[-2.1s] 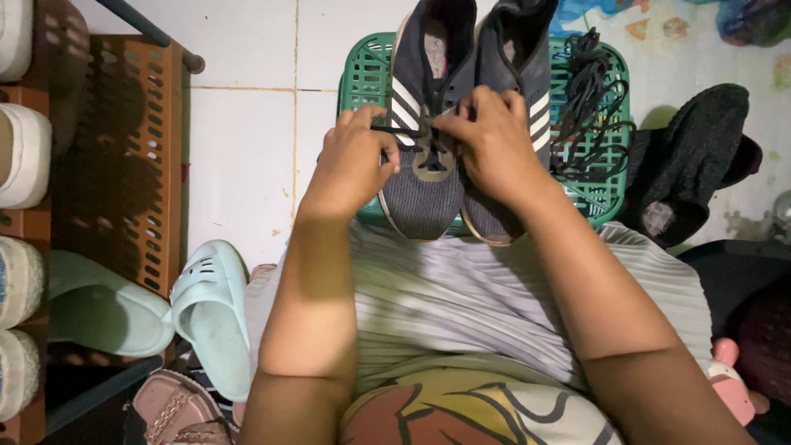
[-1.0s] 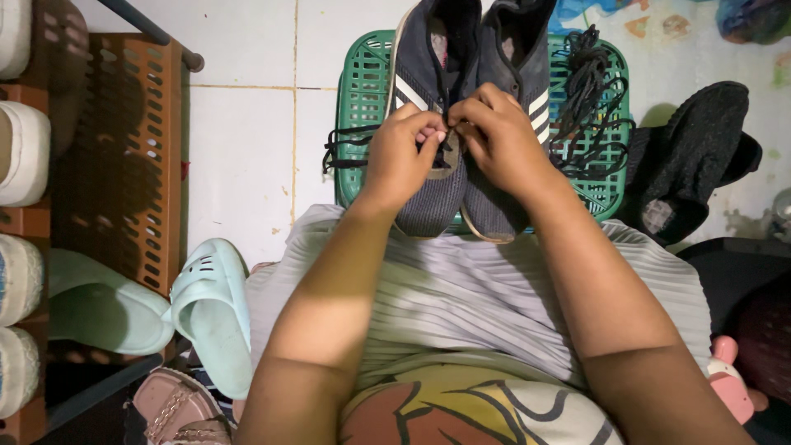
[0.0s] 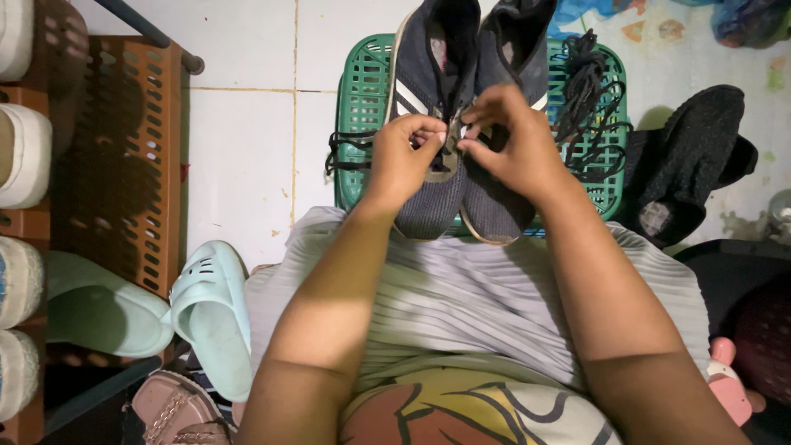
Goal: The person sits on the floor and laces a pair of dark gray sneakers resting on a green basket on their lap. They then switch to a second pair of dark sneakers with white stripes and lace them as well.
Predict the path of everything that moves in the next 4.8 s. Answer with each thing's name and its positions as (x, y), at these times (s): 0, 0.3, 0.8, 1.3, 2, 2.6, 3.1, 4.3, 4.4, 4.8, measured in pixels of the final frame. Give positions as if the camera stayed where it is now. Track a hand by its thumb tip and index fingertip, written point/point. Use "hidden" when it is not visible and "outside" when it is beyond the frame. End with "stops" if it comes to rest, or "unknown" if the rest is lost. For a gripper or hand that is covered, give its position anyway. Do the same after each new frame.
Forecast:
black shoelace: (446, 138) (449, 139) (491, 125) (477, 138) (469, 133) (470, 134) (469, 132) (450, 143) (449, 143) (449, 132)
left hand: (442, 136)/(442, 129) (444, 140)/(447, 125) (439, 164)/(441, 107) (433, 169)/(437, 96) (409, 145)/(415, 115) (429, 161)/(423, 135) (419, 136)/(416, 126) (414, 152)/(407, 150) (415, 151)/(407, 148) (445, 141)/(416, 116)
right hand: (464, 145)/(475, 115) (468, 140)/(473, 132) (766, 48)/(742, 52) (529, 126)/(542, 101) (580, 120)/(586, 108) (559, 128)/(563, 117) (561, 125)/(564, 115) (491, 139)/(494, 129) (489, 141)/(495, 113) (472, 132)/(476, 120)

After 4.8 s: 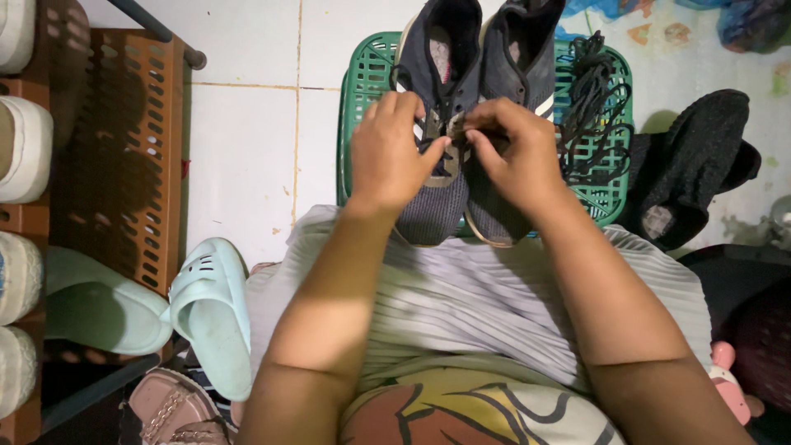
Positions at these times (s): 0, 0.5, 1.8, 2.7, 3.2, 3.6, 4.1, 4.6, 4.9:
black shoelace: (450, 133) (430, 130) (391, 114) (397, 109) (402, 121) (412, 122) (363, 130) (394, 134) (435, 132)
left hand: (445, 142)/(417, 117) (422, 132)/(413, 121) (197, 81)/(205, 72) (302, 69)/(295, 81) (374, 109)/(355, 76) (422, 150)/(406, 154) (69, 130)/(88, 86) (338, 93)/(366, 87) (418, 117)/(435, 110)
right hand: (473, 134)/(477, 122) (442, 132)/(450, 110) (473, 131)/(439, 114) (489, 131)/(445, 116) (484, 130)/(444, 117) (486, 128)/(445, 116) (487, 129)/(446, 116) (487, 121)/(464, 82) (468, 122)/(454, 81)

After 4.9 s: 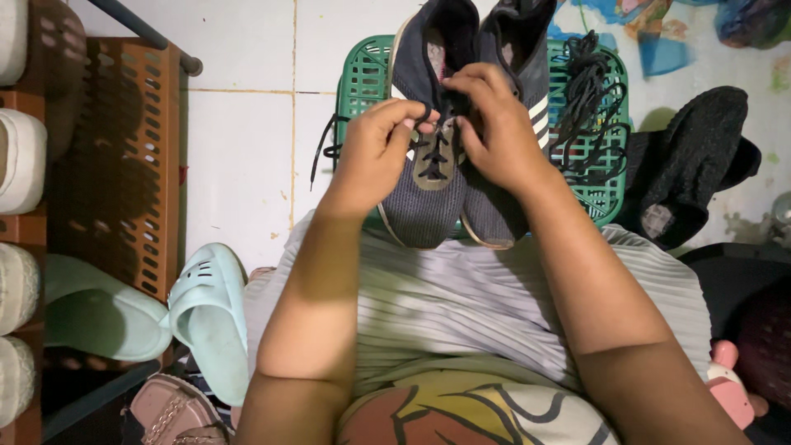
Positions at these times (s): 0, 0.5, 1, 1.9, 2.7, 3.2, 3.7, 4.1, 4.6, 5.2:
dark sneaker with white stripes: (428, 126) (428, 124) (430, 124) (430, 123) (439, 124) stops
black shoelace: (430, 133) (437, 111) (436, 127) (440, 140) (444, 141) (446, 140) (449, 140) (449, 140) (449, 140) (499, 121)
left hand: (413, 119)/(431, 112) (422, 131)/(431, 103) (415, 141)/(424, 120) (448, 151)/(443, 135) (438, 130)/(443, 122) (447, 132)/(451, 126) (450, 134)/(453, 124) (451, 137)/(453, 126) (449, 137)/(450, 123) (462, 152)/(448, 110)
right hand: (464, 123)/(449, 83) (459, 111)/(454, 118) (466, 110)/(473, 119) (450, 152)/(453, 138) (474, 120)/(481, 108) (473, 121)/(483, 113) (472, 118)/(489, 117) (472, 124)/(488, 102) (468, 147)/(474, 130) (706, 23)/(727, 11)

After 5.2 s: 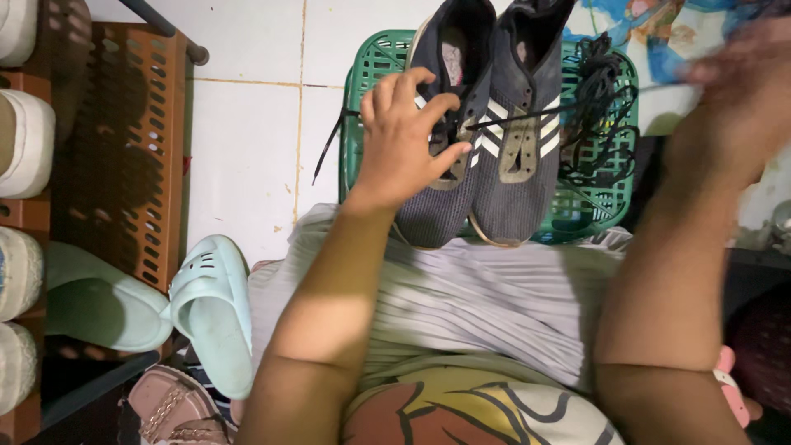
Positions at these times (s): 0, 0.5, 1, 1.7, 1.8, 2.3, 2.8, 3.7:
black shoelace: (507, 120) hidden hidden (439, 127) stops
left hand: (467, 150)/(454, 108) (461, 162)/(444, 108) (432, 128)/(424, 96) (430, 126)/(427, 109) (427, 122)/(428, 109) (431, 119)/(432, 108) stops

